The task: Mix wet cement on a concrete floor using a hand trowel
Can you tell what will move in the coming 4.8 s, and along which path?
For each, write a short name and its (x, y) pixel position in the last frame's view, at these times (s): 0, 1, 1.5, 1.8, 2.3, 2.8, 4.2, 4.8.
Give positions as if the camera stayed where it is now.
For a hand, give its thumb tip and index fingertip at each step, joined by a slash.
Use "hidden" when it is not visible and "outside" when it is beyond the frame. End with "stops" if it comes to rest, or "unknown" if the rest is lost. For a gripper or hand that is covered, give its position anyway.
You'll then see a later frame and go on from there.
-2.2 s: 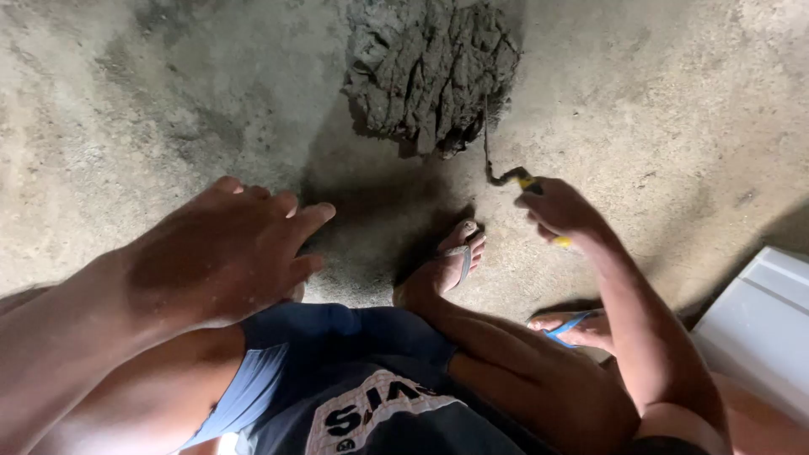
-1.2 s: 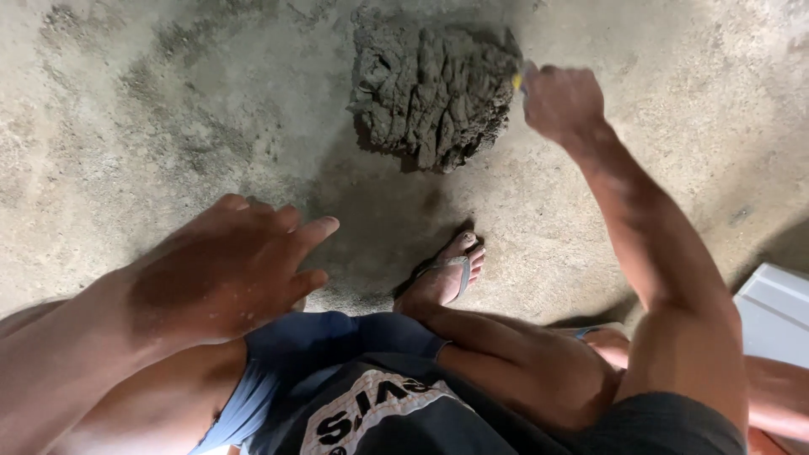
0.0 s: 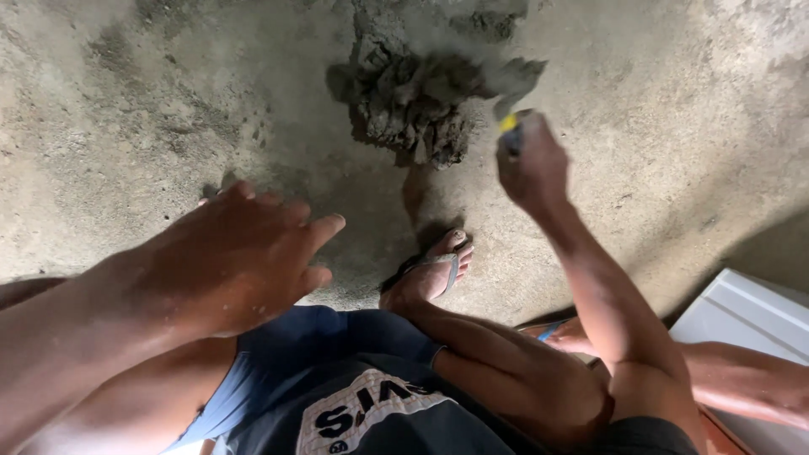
steel hand trowel with yellow and black handle: (506, 91) (500, 70) (502, 90) (481, 109) (533, 25) (516, 63) (470, 76) (445, 82)
left hand: (327, 271)/(338, 220) (327, 304)/(339, 240) (323, 269)/(320, 239) (326, 271)/(339, 210) (324, 272)/(334, 222) (327, 274)/(339, 218) (319, 294)/(312, 256) (324, 303)/(312, 261)
right hand: (511, 130)/(510, 138) (509, 110)/(517, 109) (516, 148)/(537, 150) (501, 138)/(506, 178) (554, 70)/(569, 96) (528, 103)/(547, 106) (469, 150)/(498, 151) (456, 144)/(477, 137)

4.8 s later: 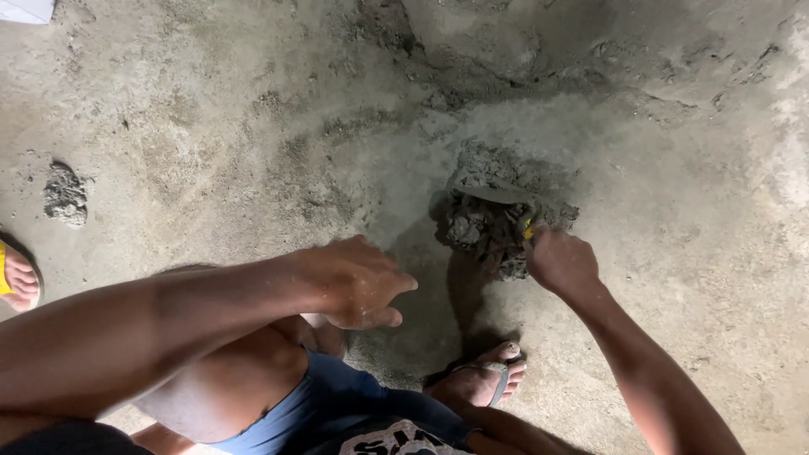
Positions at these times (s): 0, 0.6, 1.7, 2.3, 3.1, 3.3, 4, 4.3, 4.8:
steel hand trowel with yellow and black handle: (518, 201) (516, 201) (519, 194) (519, 186) (517, 192) (536, 203) (567, 130) (549, 152) (569, 200)
left hand: (399, 317)/(394, 292) (398, 318)/(399, 291) (395, 320)/(388, 296) (398, 308)/(406, 280) (396, 316)/(402, 286) (394, 313)/(399, 282) (403, 323)/(414, 287) (422, 324)/(433, 282) (410, 297)/(425, 262)
right hand: (519, 246)/(538, 248) (516, 248)/(538, 241) (541, 244)/(556, 220) (531, 234)/(553, 234) (525, 245)/(547, 241) (538, 250)/(562, 231) (599, 164)/(600, 153) (570, 194)/(570, 183) (600, 213)/(616, 239)

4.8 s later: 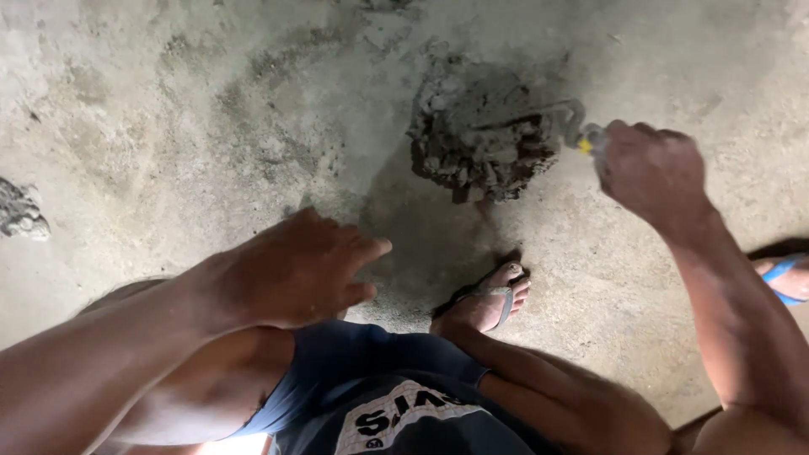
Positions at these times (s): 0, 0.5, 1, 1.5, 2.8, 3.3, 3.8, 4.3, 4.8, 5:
steel hand trowel with yellow and black handle: (556, 116) (471, 6) (543, 108) outside (439, 52) (543, 121) (576, 86) (570, 150) (609, 100) (577, 127)
left hand: (373, 293)/(387, 243) (379, 319)/(387, 264) (394, 273)/(405, 227) (397, 321)/(402, 271) (401, 327)/(401, 276) (396, 293)/(407, 238) (373, 309)/(389, 258) (377, 300)/(390, 254) (350, 326)/(373, 285) (359, 311)/(379, 269)
right hand: (597, 128)/(618, 155) (520, 34)/(527, 8) (596, 117)/(585, 116) outside (500, 50)/(490, 36) (578, 151)/(577, 143) (608, 125)/(602, 115) (620, 189)/(604, 183) (611, 153)/(609, 143) (591, 183)/(583, 168)

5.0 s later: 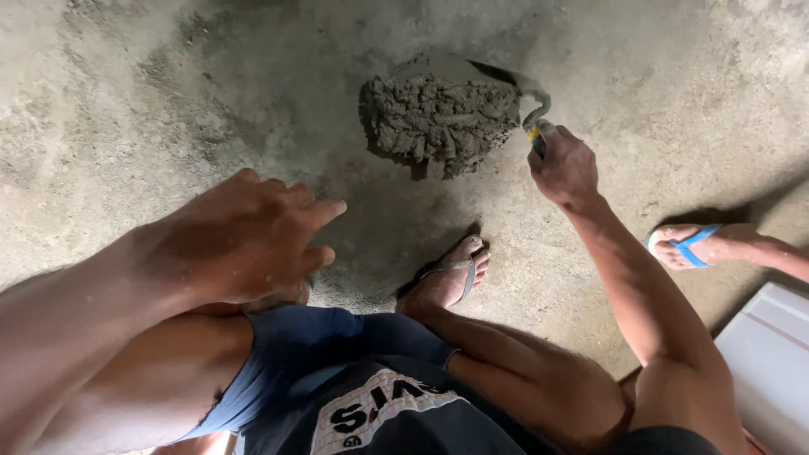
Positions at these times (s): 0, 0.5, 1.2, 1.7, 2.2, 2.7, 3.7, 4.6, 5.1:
steel hand trowel with yellow and black handle: (526, 88) (542, 42) (495, 107) (488, 99) (486, 94) (483, 200) (438, 164) (519, 134) (498, 160)
left hand: (314, 278)/(334, 233) (333, 256)/(344, 207) (339, 257)/(340, 223) (334, 264)/(321, 243) (336, 266)/(344, 217) (333, 262)/(333, 228) (337, 264)/(342, 222) (319, 262)/(328, 218) (346, 255)/(353, 212)
right hand: (541, 145)/(533, 131) (559, 90)/(557, 73) (513, 168)/(513, 139) (520, 141)/(514, 130) (516, 144)/(521, 126) (512, 233)/(508, 239) (454, 214)/(460, 211) (535, 169)/(530, 168) (538, 192)/(526, 179)

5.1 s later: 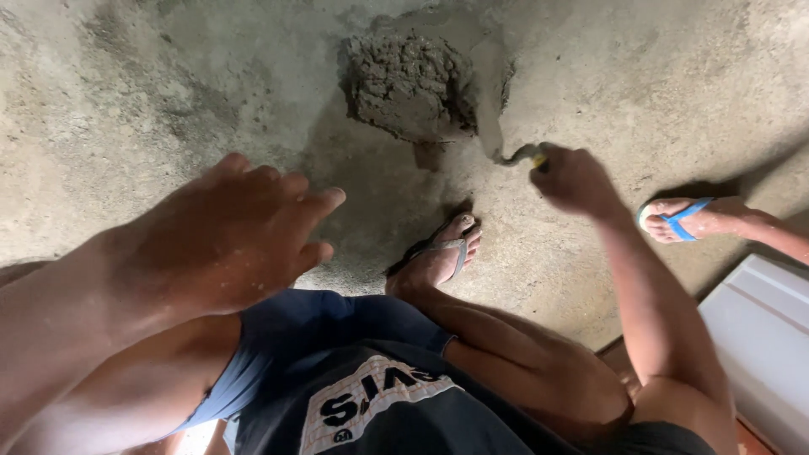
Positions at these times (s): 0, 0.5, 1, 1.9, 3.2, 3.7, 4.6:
steel hand trowel with yellow and black handle: (493, 133) (509, 76) (561, 60) (470, 105) (473, 119) (469, 101) (485, 72)
left hand: (328, 249)/(335, 199) (319, 264)/(328, 201) (328, 256)/(339, 197) (320, 255)/(314, 221) (311, 271)/(303, 241) (290, 287)/(259, 289) (334, 265)/(351, 199)
right hand: (535, 168)/(522, 154) (556, 110)/(539, 96) (609, 101)/(595, 92) (460, 181)/(473, 154) (508, 173)/(516, 162) (498, 153)/(487, 139) (493, 139)/(498, 124)

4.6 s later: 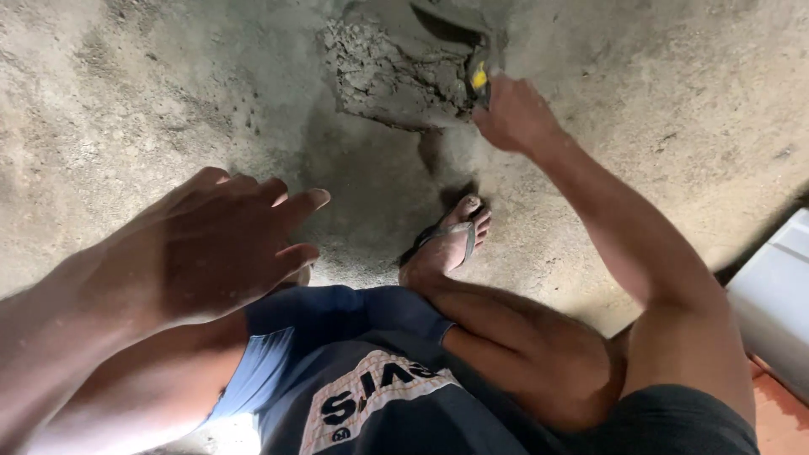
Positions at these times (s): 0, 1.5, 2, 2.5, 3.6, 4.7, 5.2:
steel hand trowel with yellow and black handle: (465, 40) (480, 79) (426, 51) (544, 62) (489, 51) (460, 2) (460, 82)
left hand: (311, 261)/(322, 194) (284, 263)/(293, 209) (301, 259)/(301, 216) (282, 258)/(287, 212) (285, 283)/(283, 247) (288, 284)/(291, 232) (284, 268)/(296, 205)
right hand: (483, 111)/(487, 94) (492, 147)/(498, 133) (432, 119)/(444, 116) (549, 137)/(556, 128) (527, 109)/(525, 111) (479, 23)/(489, 26) (480, 138)/(487, 139)

